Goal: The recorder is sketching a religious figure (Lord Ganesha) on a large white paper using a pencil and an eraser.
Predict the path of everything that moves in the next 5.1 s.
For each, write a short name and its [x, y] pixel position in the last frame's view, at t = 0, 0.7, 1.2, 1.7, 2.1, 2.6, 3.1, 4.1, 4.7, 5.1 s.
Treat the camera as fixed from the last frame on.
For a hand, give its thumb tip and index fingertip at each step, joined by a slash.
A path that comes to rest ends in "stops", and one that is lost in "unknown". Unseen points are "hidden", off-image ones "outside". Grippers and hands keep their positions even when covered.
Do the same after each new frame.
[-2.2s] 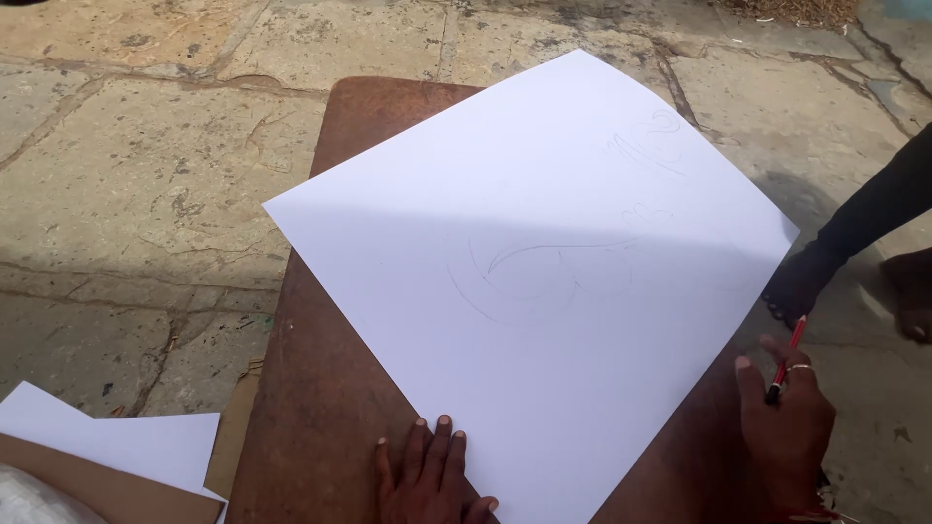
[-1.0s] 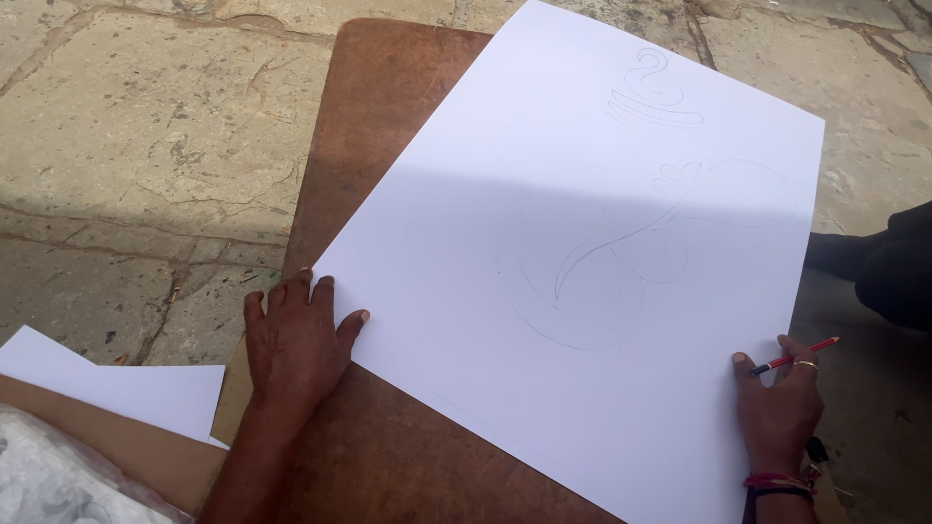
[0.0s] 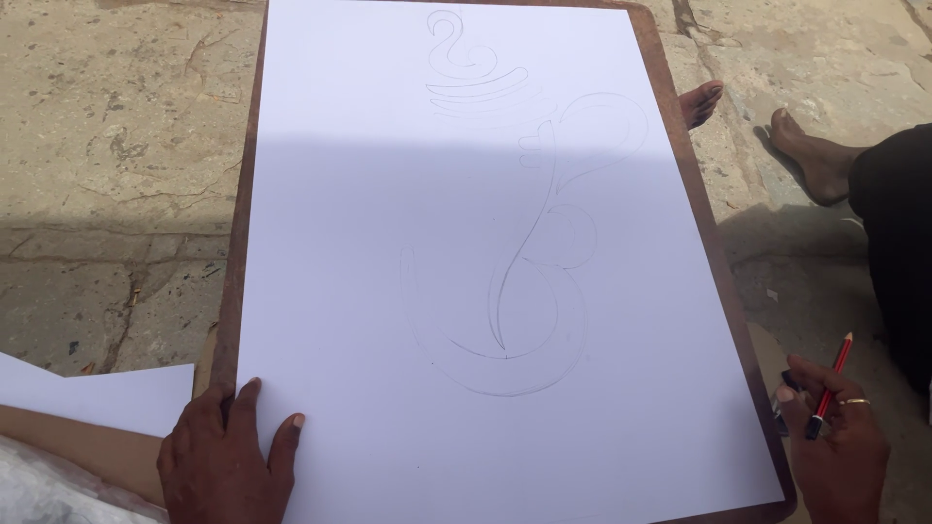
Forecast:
large white sketch paper: [481, 226] [460, 239] stops
red pencil with black end: [830, 387] [765, 385] [843, 478] [742, 379] [624, 262] [580, 232] [575, 238] [577, 227] [606, 273] [614, 309]
small eraser in pink sleeve: hidden hidden hidden hidden [576, 282] [548, 269] [545, 276] [544, 266] [574, 309] [578, 339]
left hand: [292, 420]/[245, 385] [275, 421]/[229, 402] [294, 424]/[254, 390] [364, 382]/[337, 347] [417, 366]/[383, 319] stops
right hand: [773, 387]/[796, 366] [732, 394]/[735, 379] [777, 490]/[791, 475] unknown

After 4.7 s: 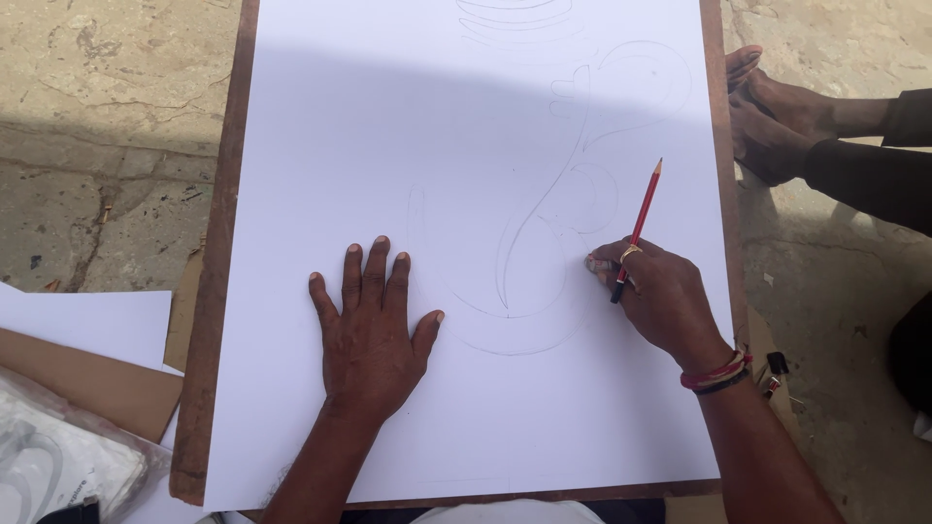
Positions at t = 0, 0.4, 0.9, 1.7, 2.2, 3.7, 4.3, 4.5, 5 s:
red pencil with black end: [636, 231] [642, 268] [622, 312] [531, 315] [664, 248] [644, 221] [661, 185] [635, 185] [660, 177]
small eraser in pink sleeve: [597, 265] [599, 295] [578, 335] [488, 342] [610, 263] [598, 249] [610, 204] [589, 213] [613, 200]
left hand: [435, 312]/[398, 257] [435, 312]/[397, 257] [430, 309]/[396, 258] [416, 306]/[393, 260] stops
right hand: [603, 265]/[599, 255] [601, 300]/[601, 290] [575, 341]/[583, 332] [503, 354]/[497, 333] [611, 269]/[615, 251] [598, 253]/[600, 242] [607, 207]/[613, 196] [587, 214]/[593, 204] [608, 201]/[616, 192]

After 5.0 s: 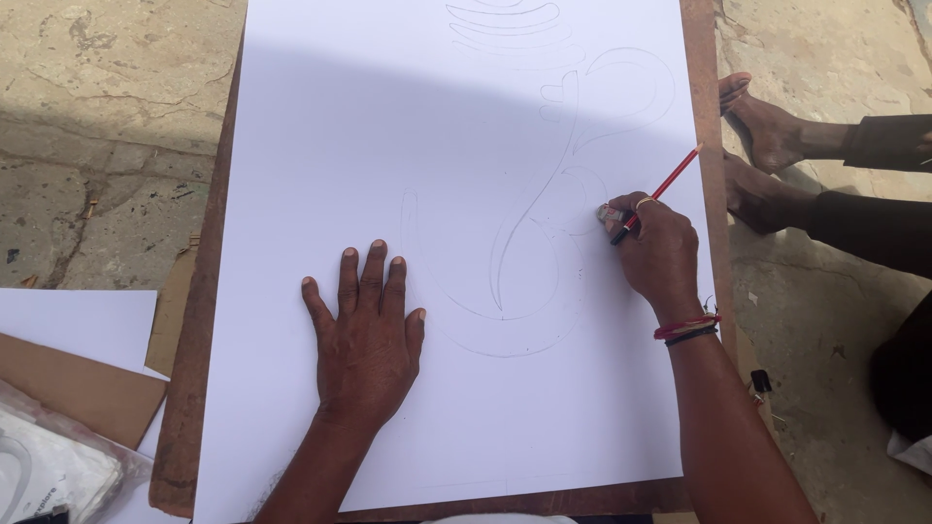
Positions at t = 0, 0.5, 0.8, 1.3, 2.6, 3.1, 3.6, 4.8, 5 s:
red pencil with black end: [655, 195] [618, 206] [598, 193] [725, 321] [560, 357] [464, 164] [452, 163] [447, 261] [460, 313]
small eraser in pink sleeve: [610, 215] [574, 230] [555, 225] [677, 303] [501, 381] [424, 198] [415, 200] [417, 302] [415, 348]
left hand: [418, 313]/[392, 265] [417, 313]/[391, 264] [418, 312]/[393, 264] [450, 303]/[422, 247] [441, 380]/[428, 352] [398, 341]/[381, 295] [398, 342]/[382, 295] [404, 349]/[379, 296] [426, 381]/[401, 321]
right hand: [605, 216]/[613, 208] [573, 232]/[575, 224] [568, 226]/[561, 214] [670, 311]/[682, 293] [501, 397]/[499, 370] [426, 201]/[429, 190] [426, 201]/[419, 191] [431, 297]/[420, 285] [430, 356]/[416, 334]

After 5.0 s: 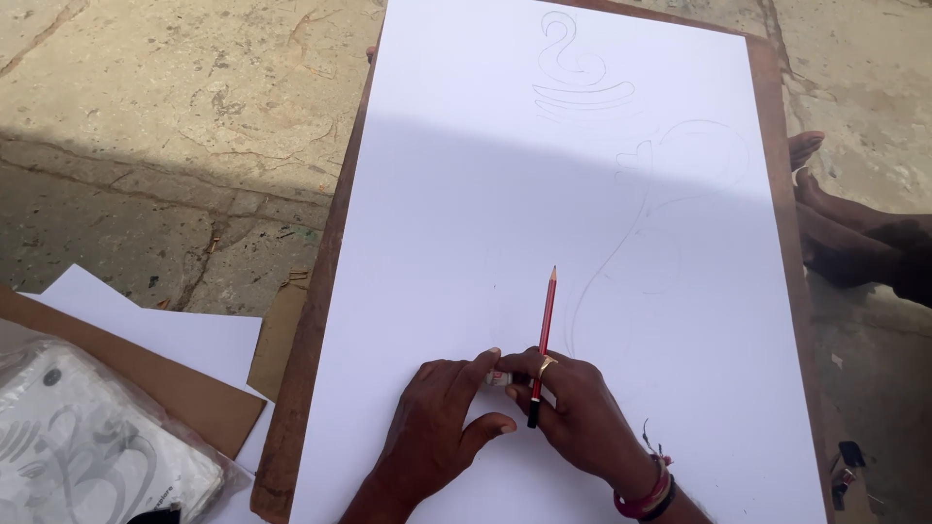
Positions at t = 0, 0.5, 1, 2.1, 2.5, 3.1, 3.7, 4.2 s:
red pencil with black end: [543, 346] [722, 320] [664, 286] [690, 304] [678, 305] [671, 303] [670, 302] [677, 306]
small eraser in pink sleeve: [499, 377] [474, 376] [468, 375] [466, 382] [468, 384] stops
left hand: [509, 410]/[486, 351] [483, 376]/[478, 369] [477, 377]/[472, 372] [475, 384]/[469, 380] [477, 387]/[470, 383] stops
right hand: [513, 386]/[501, 363] [654, 337]/[676, 303] [616, 324]/[641, 279] [676, 298]/[670, 290] [664, 297]/[656, 290] [655, 297]/[649, 290] [655, 297]/[649, 290] [663, 301]/[657, 293]

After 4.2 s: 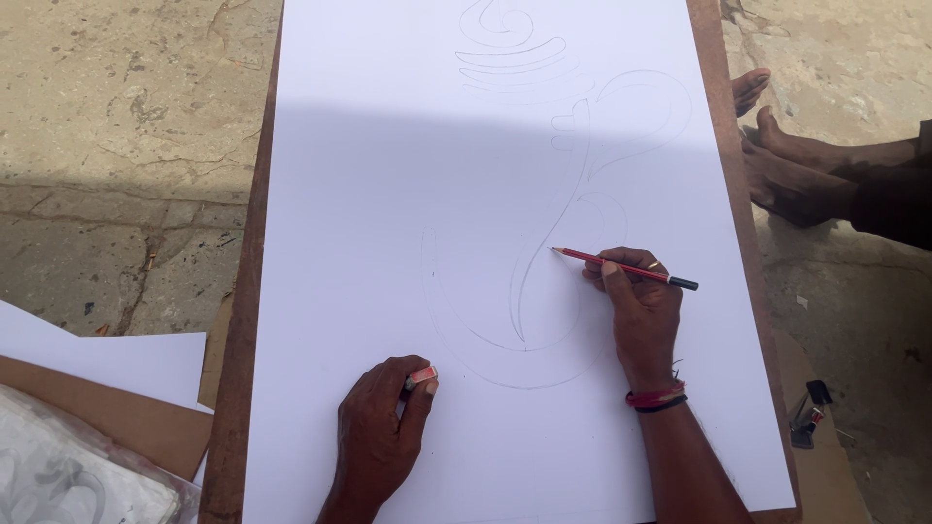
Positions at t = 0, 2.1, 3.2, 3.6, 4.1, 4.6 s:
red pencil with black end: [625, 268] [669, 264] [649, 214] [648, 215] [661, 217] [671, 228]
right hand: [610, 264]/[604, 257] [652, 257]/[647, 252] [633, 211]/[628, 206] [634, 210]/[628, 206] [644, 213]/[640, 208] [655, 223]/[650, 217]

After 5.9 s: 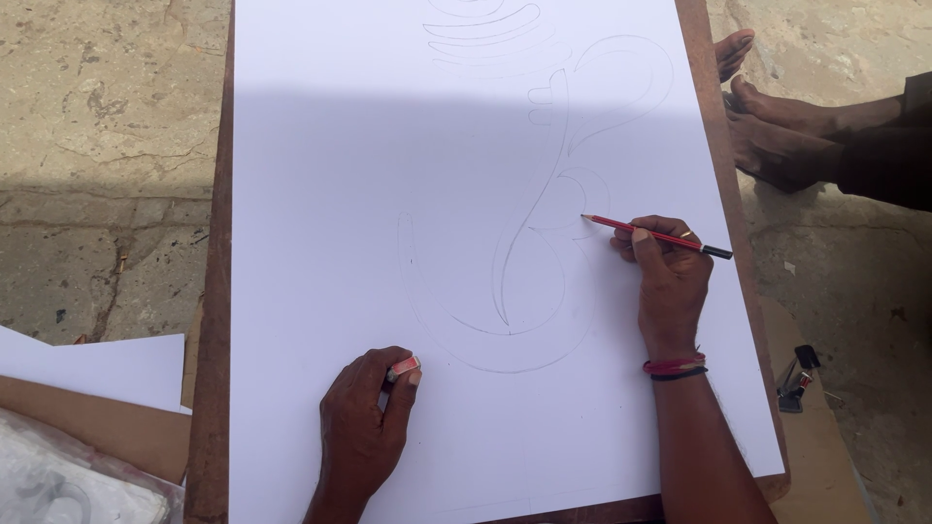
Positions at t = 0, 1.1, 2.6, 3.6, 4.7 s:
red pencil with black end: [657, 236] [651, 265] [662, 267] [679, 255] [687, 229]
right hand: [641, 231]/[634, 225] [634, 261]/[630, 254] [645, 261]/[639, 254] [663, 250]/[659, 243] [670, 223]/[666, 217]

